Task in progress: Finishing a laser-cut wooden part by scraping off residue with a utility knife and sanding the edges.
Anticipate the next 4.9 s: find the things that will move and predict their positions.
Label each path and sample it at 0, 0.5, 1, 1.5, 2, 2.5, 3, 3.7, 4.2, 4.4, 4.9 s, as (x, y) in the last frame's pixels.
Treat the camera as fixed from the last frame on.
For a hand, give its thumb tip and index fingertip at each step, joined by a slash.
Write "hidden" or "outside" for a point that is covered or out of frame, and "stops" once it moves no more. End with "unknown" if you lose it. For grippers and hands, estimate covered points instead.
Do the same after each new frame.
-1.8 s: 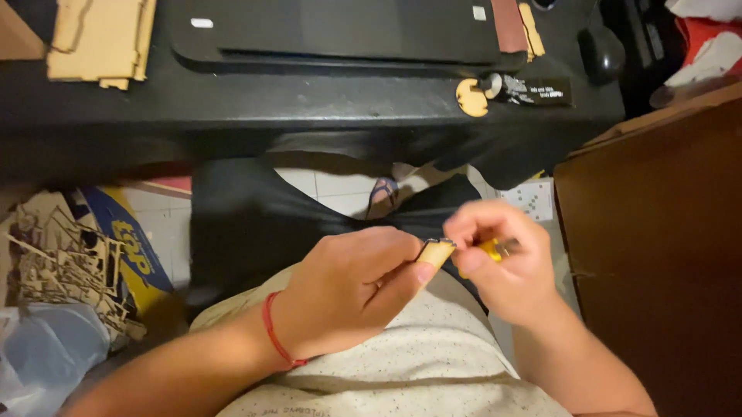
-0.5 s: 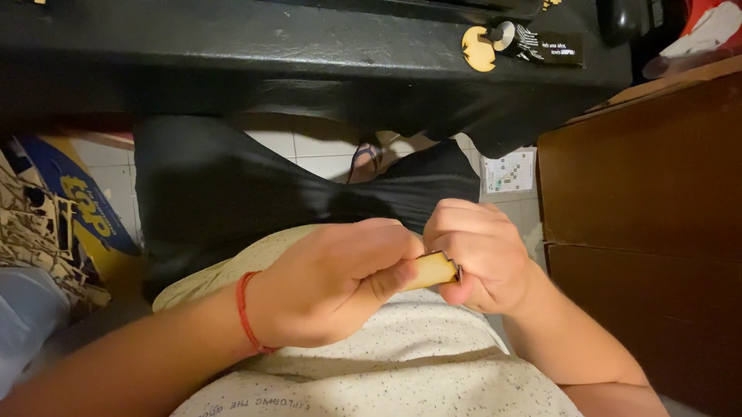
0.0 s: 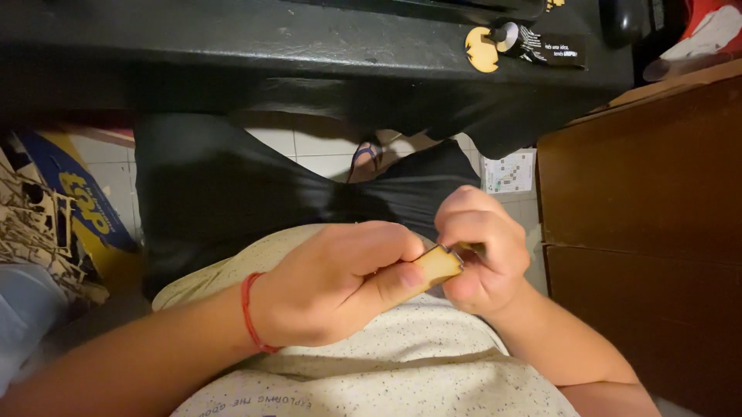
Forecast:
narrow laser-cut wooden strip: (431, 268) (434, 277) (434, 279) (435, 282) (434, 282) (428, 276) (400, 276) (400, 262) stops
yellow utility knife: (466, 250) (445, 227) (450, 202) (442, 204) (452, 202) (485, 241) (422, 278) hidden hidden hidden hidden
left hand: (420, 274)/(386, 283) (424, 279)/(398, 286) (424, 282)/(401, 288) (424, 284)/(407, 286) (419, 285)/(405, 286) (406, 275)/(402, 277) (407, 298)/(393, 252) (396, 238)/(388, 253) (398, 239)/(380, 257) stops
right hand: (459, 290)/(440, 247) (477, 284)/(432, 239) (477, 280)/(437, 246) (481, 291)/(430, 248) (480, 292)/(437, 246) (505, 297)/(454, 241) (443, 323)/(435, 289) (444, 357)/(376, 260) (456, 352)/(386, 254) (455, 351)/(390, 256) (454, 338)/(407, 269)

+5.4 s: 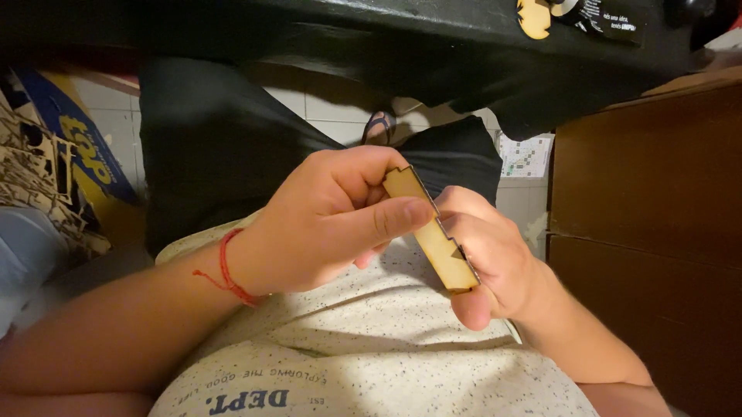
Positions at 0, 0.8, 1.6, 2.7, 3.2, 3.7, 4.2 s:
narrow laser-cut wooden strip: (431, 231) (432, 218) (427, 226) (344, 206) (365, 144) (419, 130) (418, 168)
yellow utility knife: hidden hidden (466, 133) outside outside stops
reddish-brown sandpaper: hidden hidden outside outside outside (718, 9) (472, 114)
left hand: (428, 208)/(404, 223) (422, 197)/(409, 209) (410, 204)/(411, 213) (346, 168)/(345, 137) (368, 160)/(368, 181) (403, 148)/(397, 173) (419, 164)/(403, 175)
right hand: (482, 316)/(446, 256) (479, 305)/(474, 257) (473, 140)/(438, 109) outside outside (663, 34)/(670, 9) (461, 148)/(448, 116)

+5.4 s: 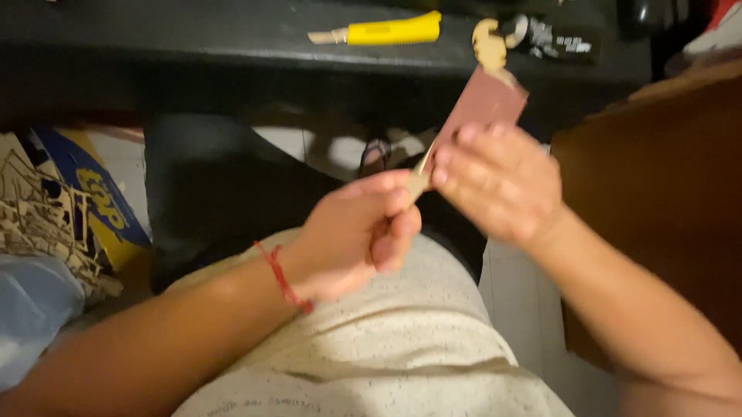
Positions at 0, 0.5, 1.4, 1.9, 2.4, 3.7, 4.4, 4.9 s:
narrow laser-cut wooden strip: (416, 185) (415, 184) (421, 171) (422, 205) (415, 182) (407, 165) (405, 175) (420, 182)
reddish-brown sandpaper: (478, 116) (485, 104) (504, 96) (463, 139) (468, 122) (454, 133) (455, 129) (460, 146)
left hand: (409, 196)/(413, 206) (405, 200)/(424, 189) (407, 201)/(430, 159) (422, 214)/(436, 240) (402, 196)/(408, 211) (396, 171)/(410, 168) (391, 145)/(399, 147) (423, 185)/(430, 202)
right hand: (462, 187)/(432, 176) (456, 183)/(430, 173) (463, 161)/(451, 168) (446, 193)/(436, 196) (439, 182)/(433, 176) (445, 195)/(420, 172) (448, 156)/(448, 153) (458, 186)/(442, 180)

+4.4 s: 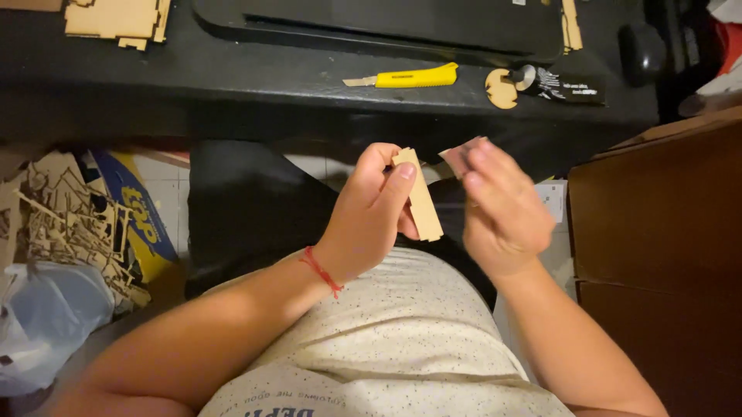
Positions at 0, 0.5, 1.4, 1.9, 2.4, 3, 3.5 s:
narrow laser-cut wooden strip: (419, 196) (432, 203) (695, 238) (688, 239) (676, 238) (690, 233) (681, 251)
reddish-brown sandpaper: (464, 156) (468, 171) (708, 238) (705, 235) (723, 255) (690, 249) outside
left hand: (407, 169)/(414, 171) (435, 205)/(441, 221) (695, 240)/(671, 252) (686, 243)/(673, 261) (674, 242)/(666, 264) (691, 239)/(679, 259) (682, 256)/(654, 267)
right hand: (457, 179)/(457, 176) (467, 207)/(452, 201) (715, 258)/(714, 245) (698, 251)/(701, 238) (724, 262)/(729, 249) (692, 265)/(693, 251) (735, 270)/(707, 258)

